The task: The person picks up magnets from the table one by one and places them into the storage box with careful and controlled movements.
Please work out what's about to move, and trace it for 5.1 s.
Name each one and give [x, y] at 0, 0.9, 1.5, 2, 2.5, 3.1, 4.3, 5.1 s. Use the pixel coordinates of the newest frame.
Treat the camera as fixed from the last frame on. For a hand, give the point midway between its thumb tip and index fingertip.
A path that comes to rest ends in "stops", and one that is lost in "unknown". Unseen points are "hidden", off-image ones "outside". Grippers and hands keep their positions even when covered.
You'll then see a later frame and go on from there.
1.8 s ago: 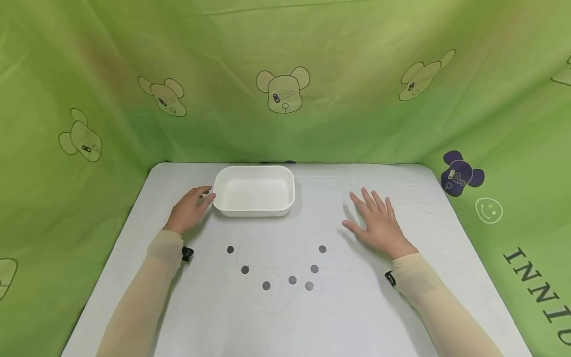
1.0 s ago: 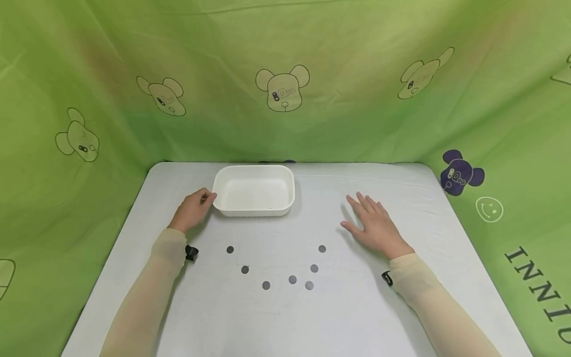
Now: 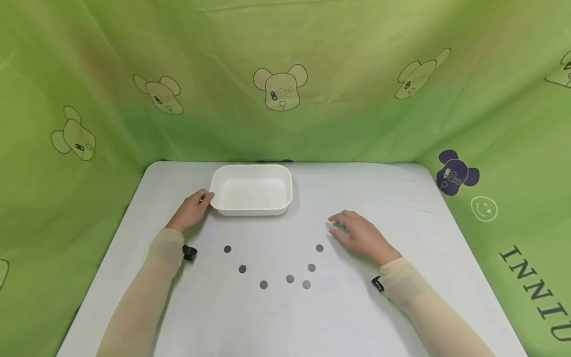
right hand: [345, 225] [334, 246] [336, 248] stops

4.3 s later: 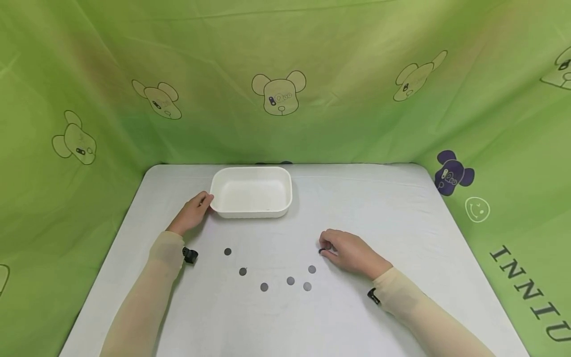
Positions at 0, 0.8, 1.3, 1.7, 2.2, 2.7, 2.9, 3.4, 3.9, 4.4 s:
small round gray magnet: [322, 251] [320, 250] [315, 241] [310, 233] [302, 224] [297, 217] [294, 214] [288, 208] [280, 202] [270, 197]
right hand: [337, 251] [338, 250] [333, 242] [329, 234] [320, 225] [315, 218] [313, 215] [306, 208] [298, 203] [289, 198]

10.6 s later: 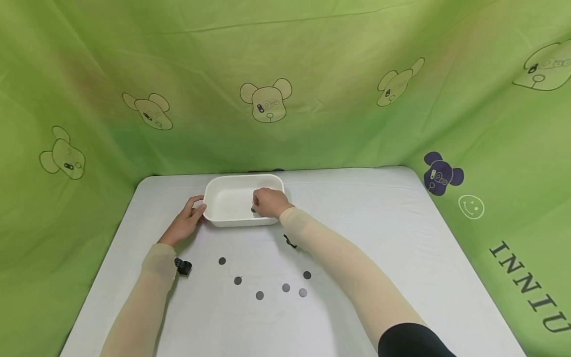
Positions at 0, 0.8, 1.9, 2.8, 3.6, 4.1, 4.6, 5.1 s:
right hand: [270, 207] [269, 203] [292, 208] [322, 249] [323, 273] stops

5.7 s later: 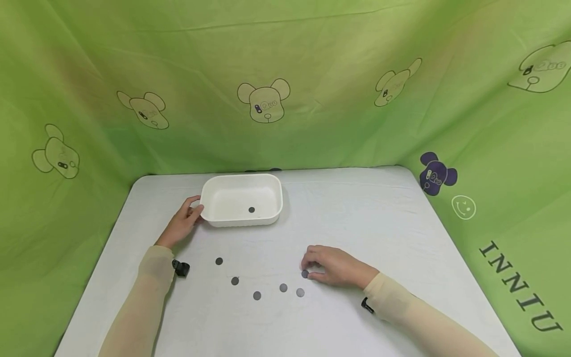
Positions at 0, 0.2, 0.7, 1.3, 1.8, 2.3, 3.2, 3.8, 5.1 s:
small round gray magnet: [305, 274] [306, 274] [307, 274] [305, 273] [301, 260] [297, 248] [285, 227] [276, 216] [259, 199]
right hand: [321, 274] [321, 274] [323, 273] [323, 271] [319, 259] [314, 247] [303, 226] [295, 215] [277, 200]

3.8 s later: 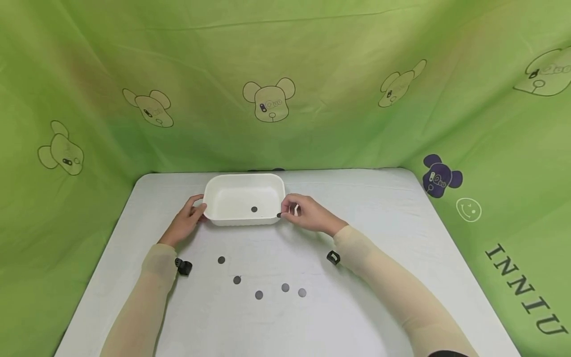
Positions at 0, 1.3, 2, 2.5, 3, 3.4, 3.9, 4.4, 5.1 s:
small round gray magnet: [279, 215] [262, 199] [258, 197] [256, 195] [255, 198] [256, 202] stops
right hand: [298, 215] [280, 199] [276, 196] stops

